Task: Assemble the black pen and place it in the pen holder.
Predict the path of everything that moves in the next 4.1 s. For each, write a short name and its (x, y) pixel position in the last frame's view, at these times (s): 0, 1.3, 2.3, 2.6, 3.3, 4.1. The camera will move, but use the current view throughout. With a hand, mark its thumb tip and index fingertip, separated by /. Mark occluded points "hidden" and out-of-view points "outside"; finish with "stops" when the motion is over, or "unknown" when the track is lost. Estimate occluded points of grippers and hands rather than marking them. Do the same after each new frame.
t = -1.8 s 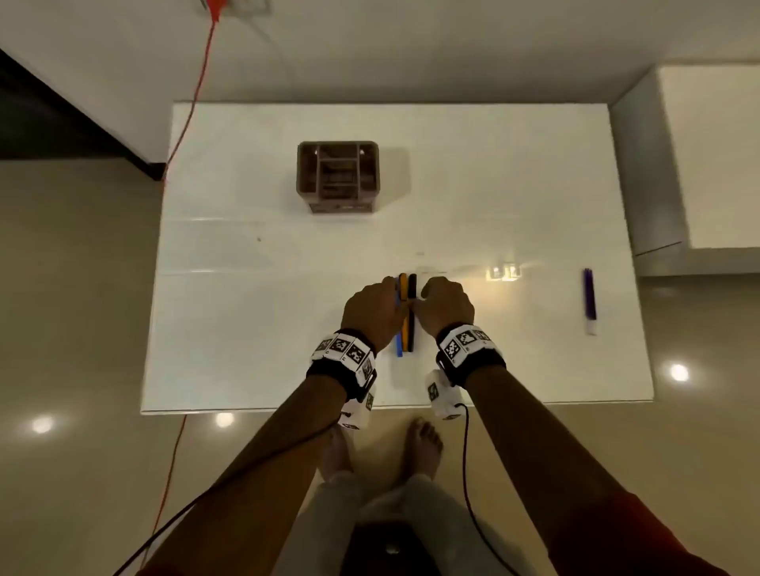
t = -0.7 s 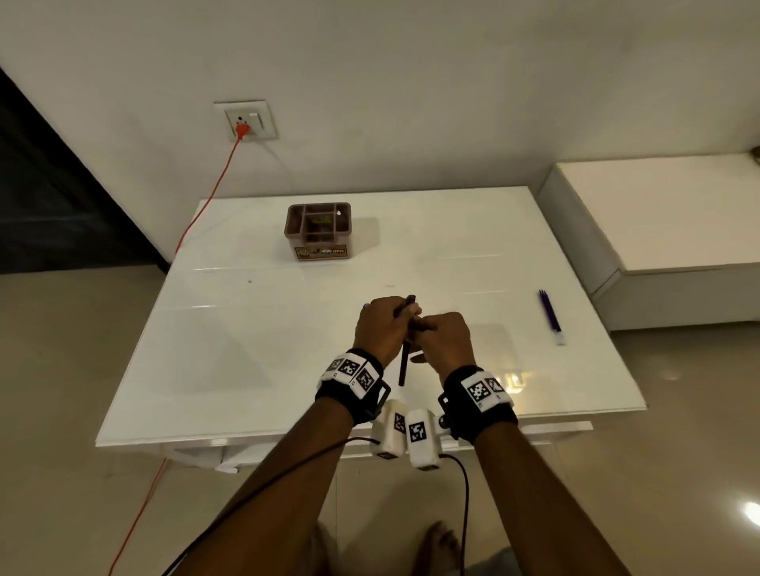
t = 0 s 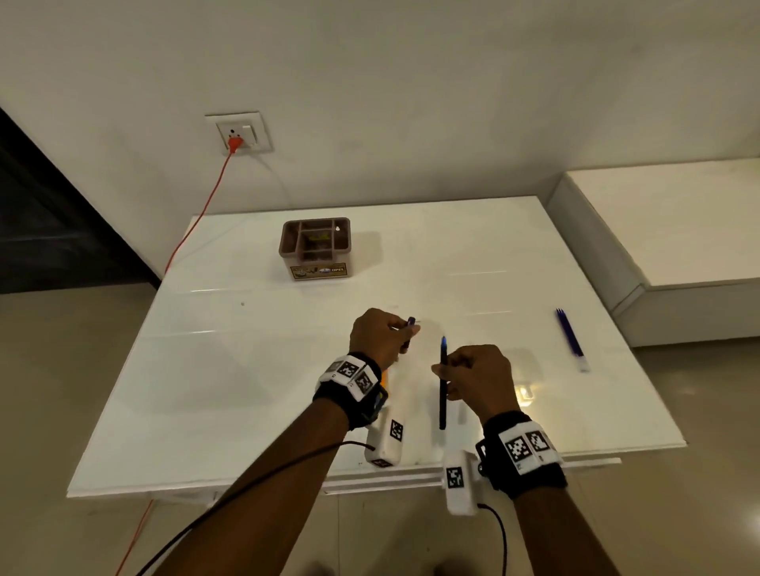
black pen barrel: (443, 397) (424, 376) stops
black and blue pen tip section: (443, 349) (430, 330) (428, 336) (430, 337) (432, 335) (429, 328)
left hand: (417, 326)/(410, 343) (435, 375)/(429, 369) (426, 372)/(427, 368) (428, 372)/(429, 369) (430, 376)/(426, 341) (433, 379)/(428, 346)
right hand: (436, 369)/(446, 373) (421, 341)/(432, 344) (432, 315)/(423, 319) (429, 318)/(426, 321) (431, 311)/(426, 318) (429, 320)/(436, 328)

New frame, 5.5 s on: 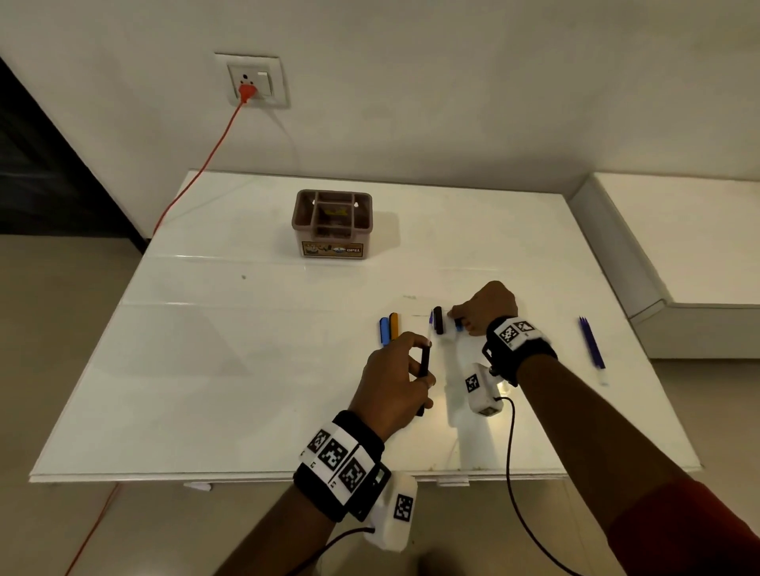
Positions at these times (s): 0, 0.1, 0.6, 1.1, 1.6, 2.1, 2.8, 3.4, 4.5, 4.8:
black pen barrel: (423, 379) (426, 381) (436, 387) (452, 393) (460, 370) (451, 363) (467, 373) (469, 376) (447, 362) (447, 359)
empty clear refill: (431, 323) (435, 325) (454, 335) (492, 330) (497, 275) stops
blue ink refill: hidden hidden hidden hidden hidden hidden hidden (594, 343) (492, 299) (468, 314)
left hand: (430, 375)/(430, 346) (434, 377)/(433, 347) (451, 383)/(449, 352) (466, 392)/(465, 368) (469, 368)/(464, 354) (459, 361)/(454, 347) (476, 373)/(471, 356) (478, 377)/(473, 360) (455, 357)/(460, 344) (456, 353)/(458, 340)
right hand: (448, 312)/(467, 315) (444, 312)/(470, 315) (449, 347)/(450, 349) (494, 313)/(494, 320) (486, 272)/(501, 269) (482, 271)/(498, 270) (579, 342)/(597, 349) (584, 341)/(615, 350) (492, 296)/(495, 299) (468, 297)/(472, 309)

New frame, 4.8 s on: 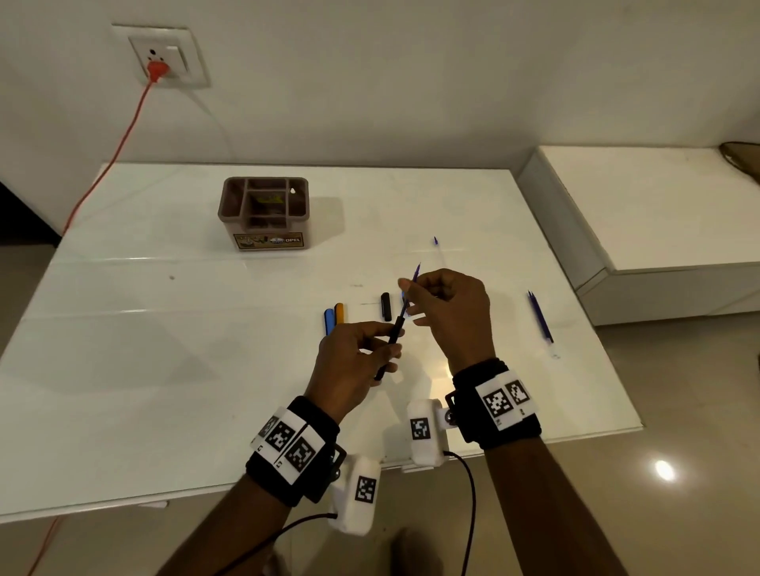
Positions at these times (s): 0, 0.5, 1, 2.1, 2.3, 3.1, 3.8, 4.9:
black pen barrel: (389, 348) (387, 347) (374, 336) (377, 349) (377, 350) (370, 354) (379, 357) (384, 350)
black and blue pen tip section: (407, 303) (407, 304) (407, 305) (424, 279) (419, 281) (400, 320) (401, 314) (392, 303)
blue ink refill: (407, 299) (402, 299) (389, 289) (400, 306) (396, 307) hidden hidden hidden
left hand: (398, 340)/(401, 327) (395, 339)/(398, 325) (379, 329)/(383, 315) (384, 344)/(389, 329) (385, 344)/(387, 330) (388, 347)/(389, 331) (389, 343)/(394, 328) (387, 340)/(399, 329)
right hand: (405, 281)/(412, 293) (396, 293)/(404, 307) (394, 302)/(415, 295) (432, 279)/(433, 278) (425, 282)/(428, 280) (395, 297)/(422, 326) (391, 290)/(417, 312) (399, 285)/(384, 279)

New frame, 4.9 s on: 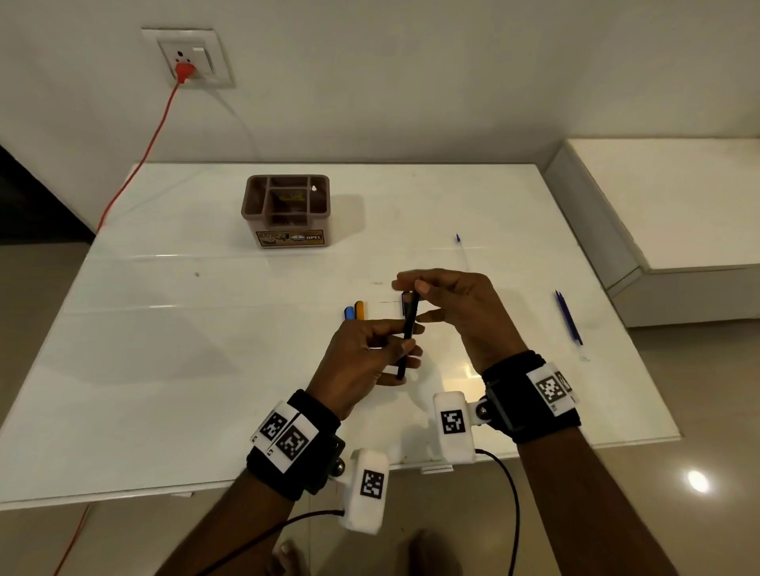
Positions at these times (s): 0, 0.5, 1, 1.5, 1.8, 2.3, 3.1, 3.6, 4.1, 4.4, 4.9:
black pen barrel: (405, 349) (403, 349) (402, 348) (401, 352) (372, 340) (367, 343) (386, 359) (383, 359) (381, 350) (381, 350) (354, 303)
black pen cap: (404, 304) (404, 304) (404, 304) (404, 304) (404, 304) (414, 295) (427, 280) (413, 290) (404, 290) (401, 290) (359, 245)
black and blue pen tip section: (413, 302) (411, 301) (410, 302) (412, 307) (384, 284) (385, 290) (408, 309) hidden hidden hidden hidden
left hand: (408, 340)/(420, 329) (407, 338)/(418, 327) (404, 340)/(415, 328) (404, 342)/(413, 331) (377, 323)/(386, 319) (374, 333)/(382, 327) (390, 347)/(396, 339) (392, 343)/(398, 335) (389, 333)/(401, 338) (389, 334)/(399, 336) (362, 291)/(364, 296)
right hand: (421, 283)/(406, 277) (422, 281)/(406, 280) (417, 285)/(405, 283) (411, 285)/(410, 289) (394, 291)/(417, 294) (422, 298)/(421, 296) (434, 284)/(440, 265) (417, 293)/(422, 275) (411, 285)/(408, 271) (405, 286)/(404, 270) (353, 258)/(362, 241)

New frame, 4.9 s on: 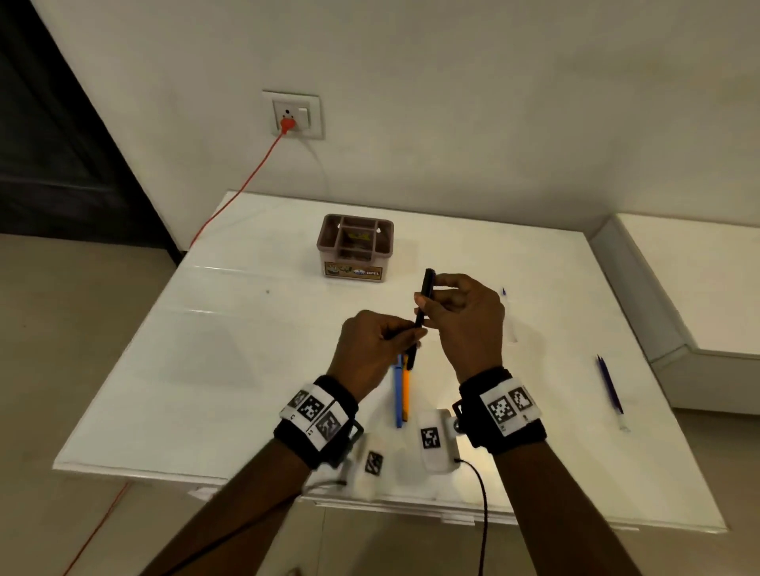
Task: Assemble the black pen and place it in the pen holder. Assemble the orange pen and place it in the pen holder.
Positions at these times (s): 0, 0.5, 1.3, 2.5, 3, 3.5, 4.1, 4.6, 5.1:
black pen barrel: (416, 336) (386, 218) (383, 230) stops
black pen cap: (427, 286) (402, 185) (387, 205) stops
orange pen barrel: (406, 392) (406, 392) (406, 392) (406, 392) (421, 404) (436, 428) (437, 426) (412, 397) (436, 409)
orange pen cap: (407, 345) (407, 345) (407, 345) (407, 345) (420, 361) (445, 367) (498, 333) (453, 356) (462, 360)
black and blue pen tip section: hidden hidden hidden hidden hidden hidden (449, 377) (423, 348) (449, 360)
left hand: (420, 327)/(420, 331) (364, 257)/(350, 244) (349, 256)/(348, 256) (398, 381)/(390, 362) (410, 374)/(396, 358) (447, 403)/(442, 404) (452, 407)/(444, 420) (427, 379)/(425, 384) (452, 392)/(448, 396)
right hand: (417, 297)/(428, 283) (393, 195)/(405, 189) (381, 215)/(390, 213) (399, 356)/(419, 358) (410, 364)/(427, 377) (440, 375)/(440, 380) (492, 335)/(493, 335) (441, 348)/(454, 362) (447, 352)/(451, 365)

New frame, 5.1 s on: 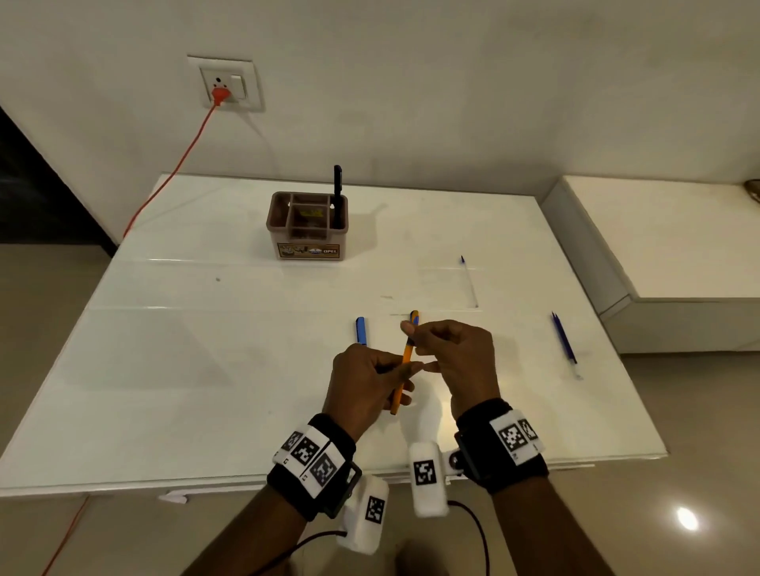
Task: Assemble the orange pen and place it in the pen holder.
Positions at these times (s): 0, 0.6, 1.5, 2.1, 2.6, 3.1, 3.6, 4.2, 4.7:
orange pen barrel: (400, 380) (407, 382) (405, 376) (402, 373) (402, 371) (400, 370) (400, 372) (403, 378) (387, 368)
black and blue pen tip section: (412, 331) (415, 334) (414, 328) (411, 326) (413, 324) (411, 323) (410, 321) (438, 304) (435, 324)
left hand: (417, 362)/(414, 367) (419, 363)/(419, 371) (417, 357)/(418, 365) (414, 354)/(416, 361) (413, 353)/(413, 358) (411, 352)/(411, 356) (412, 354)/(410, 352) (418, 363)/(414, 339) (402, 352)/(395, 330)
right hand: (409, 323)/(414, 335) (415, 315)/(410, 321) (422, 313)/(408, 317) (414, 308)/(410, 318) (419, 309)/(409, 315) (419, 310)/(405, 314) (419, 302)/(406, 310) (442, 296)/(437, 299) (420, 318)/(436, 328)

